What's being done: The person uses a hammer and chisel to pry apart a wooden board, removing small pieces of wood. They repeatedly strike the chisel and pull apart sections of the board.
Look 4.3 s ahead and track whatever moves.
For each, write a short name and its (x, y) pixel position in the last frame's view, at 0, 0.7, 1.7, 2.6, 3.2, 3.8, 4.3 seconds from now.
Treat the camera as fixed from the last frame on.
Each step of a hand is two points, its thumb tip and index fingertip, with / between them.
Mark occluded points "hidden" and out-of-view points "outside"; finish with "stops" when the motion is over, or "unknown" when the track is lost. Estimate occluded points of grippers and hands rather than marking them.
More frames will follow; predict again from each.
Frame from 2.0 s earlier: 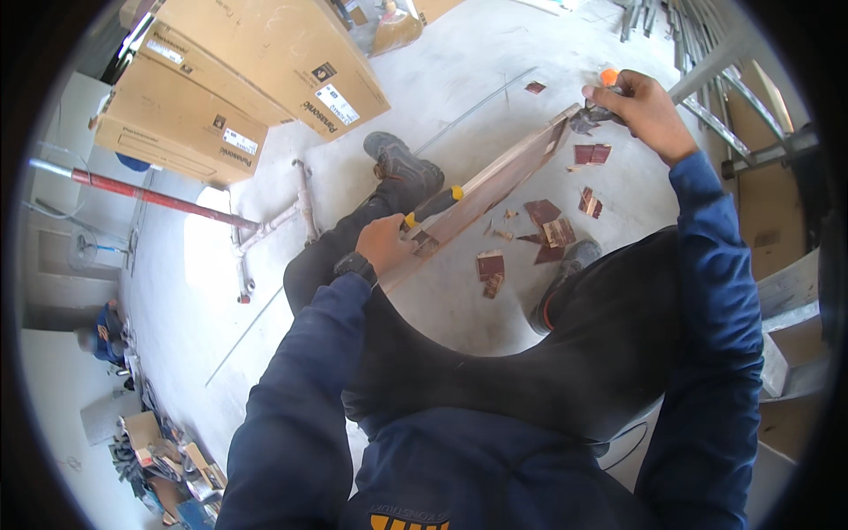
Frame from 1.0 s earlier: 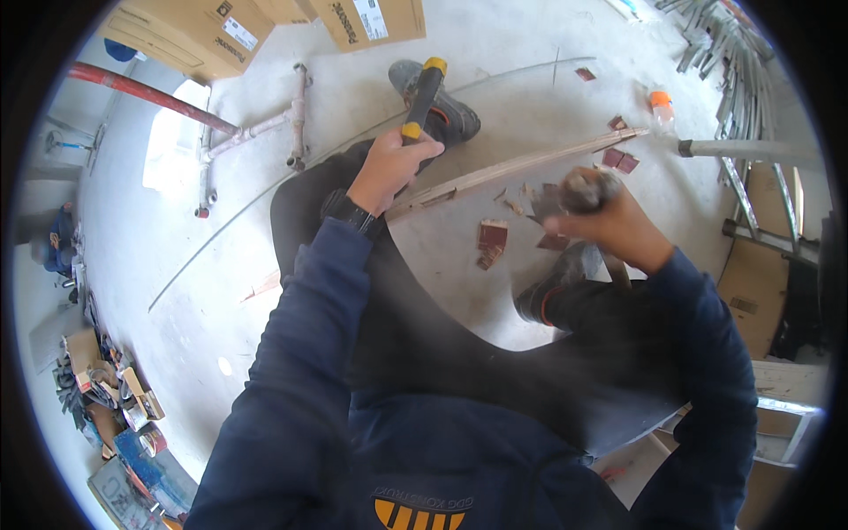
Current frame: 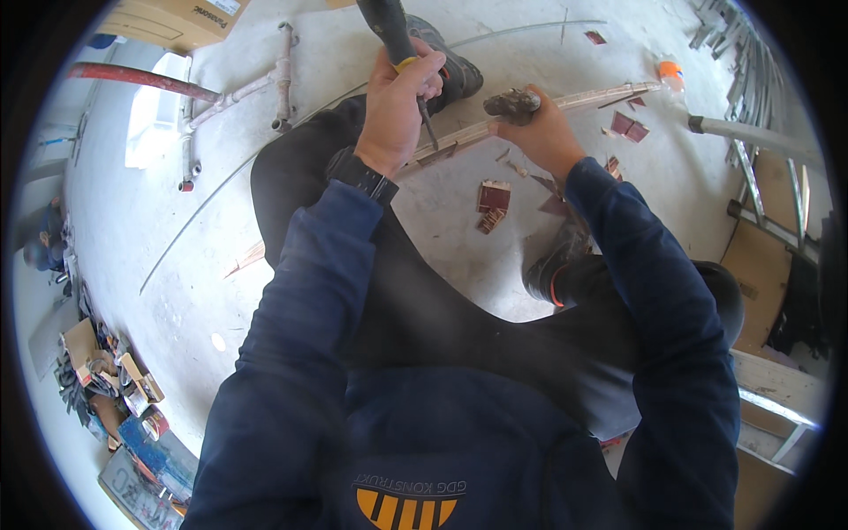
yellow and black chisel: (401, 56) (409, 56) (416, 75) (425, 94) (435, 106) (444, 111) (444, 131)
wooden-handled ball-peen hammer: (519, 109) (519, 109) (518, 110) (650, 32) (534, 95) (538, 106) (544, 117)
left hand: (436, 57)/(428, 54) (456, 57)/(445, 70) (468, 84)/(455, 100) (472, 109)/(455, 124) (481, 115)/(463, 111) (496, 120)/(481, 102) (494, 142)/(484, 136)
right hand: (495, 125)/(506, 105) (494, 125)/(506, 102) (495, 124)/(508, 105) (661, 75)/outside (528, 131)/(522, 60) (536, 128)/(528, 54) (538, 143)/(531, 82)

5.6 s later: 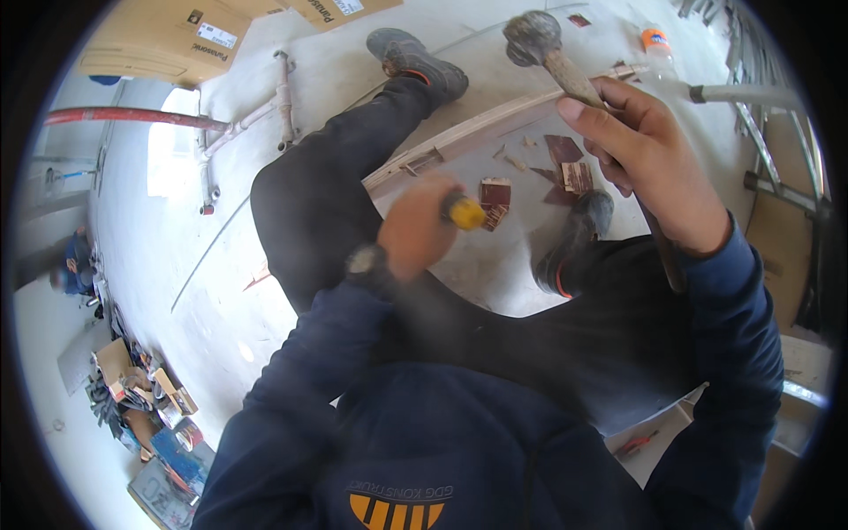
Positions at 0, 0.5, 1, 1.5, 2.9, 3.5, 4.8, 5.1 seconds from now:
yellow and black chisel: (460, 209) (335, 155) (331, 178) (344, 192) hidden hidden hidden hidden
wooden-handled ball-peen hammer: (599, 122) (621, 147) (619, 148) (617, 144) (421, 133) (374, 119) (393, 131) (389, 139)
left hand: (456, 210)/(461, 197) (390, 138)/(385, 134) (386, 150)/(381, 146) (406, 159)/(399, 154) (375, 147)/(384, 129) (374, 147)/(379, 124) (395, 149)/(403, 133) (391, 164)/(396, 145)
right hand: (565, 111)/(564, 120) (560, 78)/(554, 100) (562, 94)/(558, 113) (556, 95)/(554, 120) (437, 205)/(455, 137) (391, 177)/(396, 117) (417, 182)/(409, 124) (415, 190)/(410, 137)

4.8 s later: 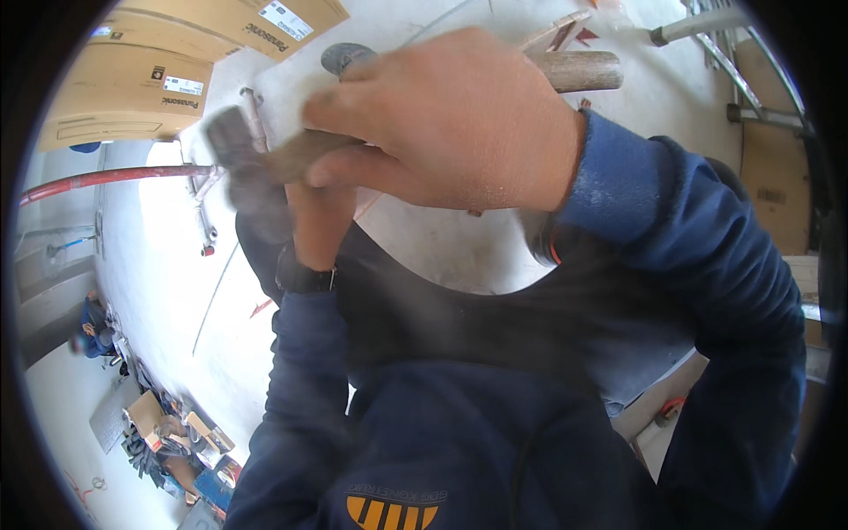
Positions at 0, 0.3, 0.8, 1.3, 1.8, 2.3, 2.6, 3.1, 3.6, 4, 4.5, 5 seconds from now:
wooden-handled ball-peen hammer: (331, 143) (331, 151) (362, 143) (344, 171) (350, 175) (347, 177) (345, 176) (363, 162) (374, 159) (354, 164) (358, 154) (381, 158)
left hand: (357, 160)/(361, 143) (361, 175)/(362, 156) (356, 163)/(349, 147) (357, 192)/(352, 171) (370, 176)/(362, 147) (361, 182)/(362, 166) (370, 184)/(373, 159) (374, 182)/(372, 161) (371, 162)/(368, 146) (369, 164)/(366, 144) (376, 172)/(371, 154) (373, 169)/(362, 148)
right hand: (364, 183)/(346, 133) (364, 191)/(352, 144) (367, 175)/(362, 139) (353, 209)/(344, 161) (385, 210)/(367, 169) (357, 199)/(344, 153) (362, 197)/(356, 155) (373, 186)/(364, 145) (370, 183)/(363, 145) (360, 188)/(355, 149) (361, 185)/(362, 146) (378, 190)/(377, 151)

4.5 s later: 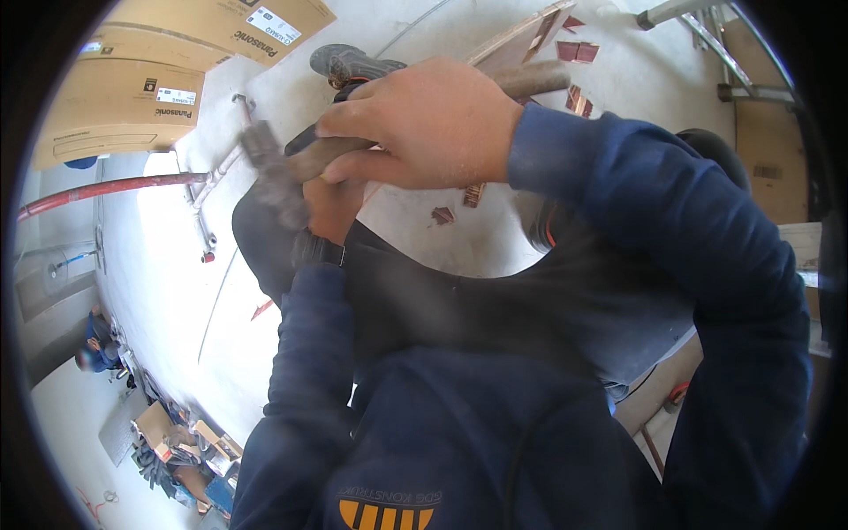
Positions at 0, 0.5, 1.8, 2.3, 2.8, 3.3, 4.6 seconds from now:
yellow and black chisel: hidden hidden (352, 156) (352, 157) (352, 159) (353, 145) (360, 133)
wooden-handled ball-peen hammer: (344, 146) (368, 149) (395, 150) (371, 150) (416, 77) (419, 92) (420, 91)
plywood board: (510, 46) (510, 46) (510, 46) (510, 46) (466, 72) (450, 83) (452, 83)
left hand: (367, 166)/(362, 149) (365, 164)/(353, 144) (367, 168)/(363, 146) (378, 164)/(371, 146) (383, 153)/(374, 148) (390, 128)/(377, 145) (403, 126)/(382, 138)
right hand: (349, 175)/(349, 138) (366, 180)/(365, 142) (382, 171)/(385, 143) (366, 173)/(373, 141) (406, 105)/(422, 79) (412, 112)/(425, 84) (412, 109)/(407, 90)

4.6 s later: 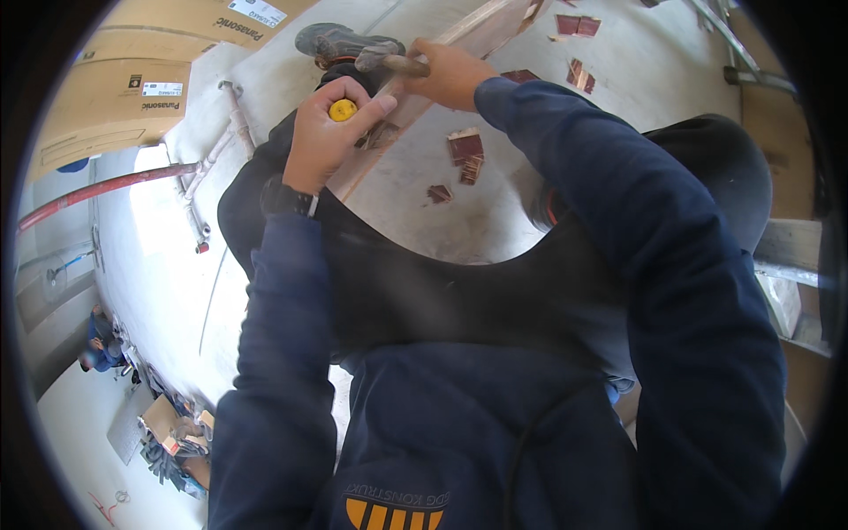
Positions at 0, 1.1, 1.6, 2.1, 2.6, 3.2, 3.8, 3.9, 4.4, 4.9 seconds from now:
yellow and black chisel: (344, 113) (381, 114) (393, 114) (382, 111) (378, 135) (408, 155) (399, 139) (400, 137) (394, 124) hidden
wooden-handled ball-peen hammer: (408, 65) (469, 94) (503, 221) stops
plywood board: (444, 56) (417, 80) (427, 90) (444, 68) (446, 74) (442, 75) (446, 69) (446, 68) (442, 72) (436, 73)
left hand: (390, 103)/(368, 117) (380, 145)/(357, 112) (367, 152)/(388, 132) (366, 154)/(390, 137) (370, 152)/(383, 142) (362, 152)/(387, 138) (363, 150)/(385, 136) (362, 149)/(384, 136) (360, 145)/(382, 133) (366, 148)/(379, 142)
right hand: (401, 84)/(396, 65) (464, 108)/(480, 86) (402, 132)/(413, 100) (368, 133)/(375, 131) (366, 113)/(369, 137) (402, 142)/(403, 160) (418, 135)/(415, 138) (408, 125)/(409, 132) (401, 107)/(408, 112) (377, 119)/(405, 122)

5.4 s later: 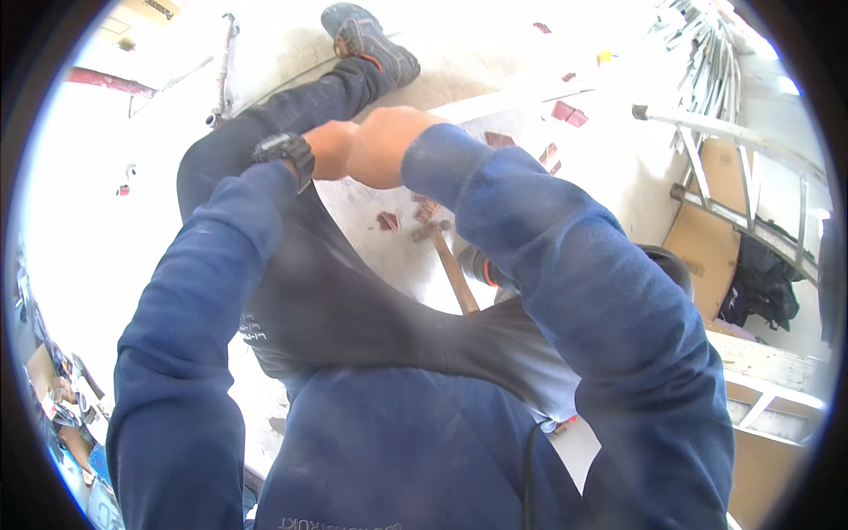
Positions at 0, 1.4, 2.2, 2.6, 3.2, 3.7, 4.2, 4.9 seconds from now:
yellow and black chisel: hidden hidden hidden (366, 146) (413, 193) (420, 168) (427, 144) (427, 144)
plywood board: (470, 107) (493, 98) (482, 110) (481, 102) (455, 115) (456, 114) (452, 112) (442, 113)
broken wood veneer piece: hidden hidden hidden hidden (405, 182) (405, 182) (405, 182) (432, 212)
left hand: (356, 157)/(369, 145) (393, 156)/(399, 133) (369, 154)/(378, 130) (378, 147)/(379, 122) (366, 142)/(374, 125) (381, 142)/(381, 126) (402, 130)/(386, 125) (400, 133)/(385, 129)
right hand: (372, 152)/(381, 160) (310, 61)/(357, 51) (314, 99)/(359, 81) (373, 128)/(393, 109) (436, 211)/(446, 185) (413, 218)/(427, 201) (374, 229)/(385, 236) (416, 201)/(434, 201)

